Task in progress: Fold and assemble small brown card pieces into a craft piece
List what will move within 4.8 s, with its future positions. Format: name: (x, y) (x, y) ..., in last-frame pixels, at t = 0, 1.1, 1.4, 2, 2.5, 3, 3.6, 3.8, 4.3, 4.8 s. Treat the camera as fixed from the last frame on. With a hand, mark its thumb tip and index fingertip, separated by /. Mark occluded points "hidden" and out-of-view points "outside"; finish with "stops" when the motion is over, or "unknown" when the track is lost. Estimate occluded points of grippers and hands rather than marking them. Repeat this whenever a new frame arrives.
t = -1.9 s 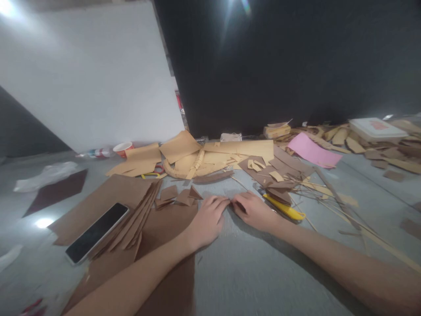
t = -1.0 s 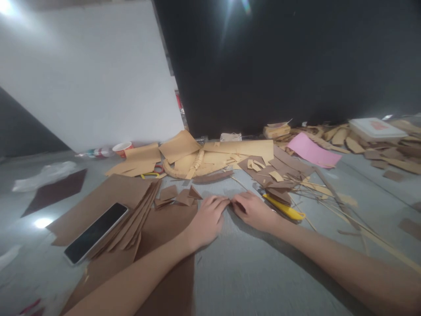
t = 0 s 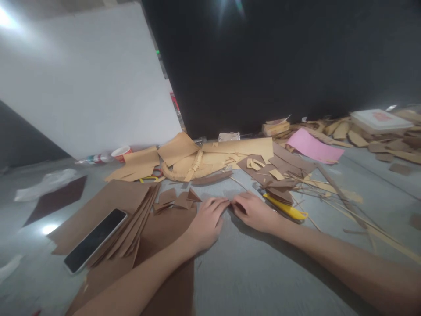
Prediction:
small folded brown card piece: (231, 203) (229, 205) (229, 204) (227, 206) (226, 208) (223, 204) (221, 204) stops
left hand: (219, 217)/(232, 204) (217, 216)/(230, 209) (217, 216)/(231, 208) (218, 213)/(228, 203) (225, 211)/(223, 219) (224, 207)/(218, 218) (223, 206)/(223, 209) (217, 202)/(223, 202) (219, 201)/(221, 197) (220, 202)/(222, 202)
right hand: (234, 206)/(235, 211) (234, 208)/(235, 213) (232, 208)/(233, 212) (233, 204)/(231, 208) (230, 206)/(231, 211) (231, 213)/(225, 203) (233, 216)/(222, 208) (232, 216)/(219, 205) (232, 215)/(219, 209) (232, 215)/(219, 211)

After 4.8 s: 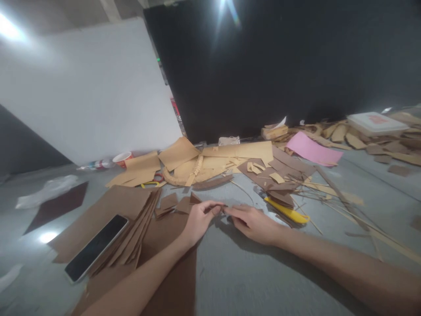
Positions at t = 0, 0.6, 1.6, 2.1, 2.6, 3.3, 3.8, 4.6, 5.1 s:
small folded brown card piece: (222, 209) (222, 208) (229, 216) stops
left hand: (222, 207)/(223, 207) (220, 206)/(220, 208) (230, 218)/(228, 220) (227, 214)/(228, 218) (227, 213)/(226, 225) (227, 217)/(222, 229) (227, 216)/(223, 228) (225, 210)/(223, 221) (225, 210)/(223, 221)
right hand: (234, 219)/(221, 216) (234, 220)/(225, 222) (232, 214)/(234, 222) (231, 211)/(231, 218) (232, 210)/(231, 217) (231, 211)/(232, 219) (231, 213)/(229, 217) (229, 228)/(226, 214) (228, 225)/(228, 216)

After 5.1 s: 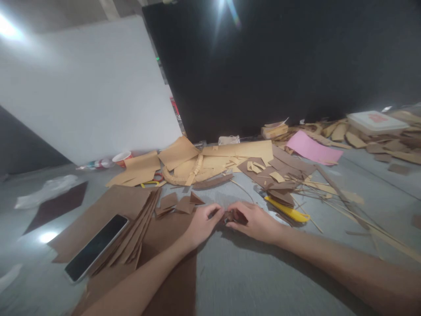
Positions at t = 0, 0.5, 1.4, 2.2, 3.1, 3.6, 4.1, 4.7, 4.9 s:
left hand: (225, 209)/(223, 220) (225, 209)/(223, 220) (226, 209)/(224, 220) (227, 213)/(224, 221) (225, 209)/(227, 215) (229, 214)/(229, 212) (227, 216)/(226, 216) stops
right hand: (228, 224)/(228, 215) (229, 226)/(227, 215) (229, 223)/(227, 215) (232, 213)/(233, 216) (233, 212)/(232, 218) (232, 214)/(233, 217) stops

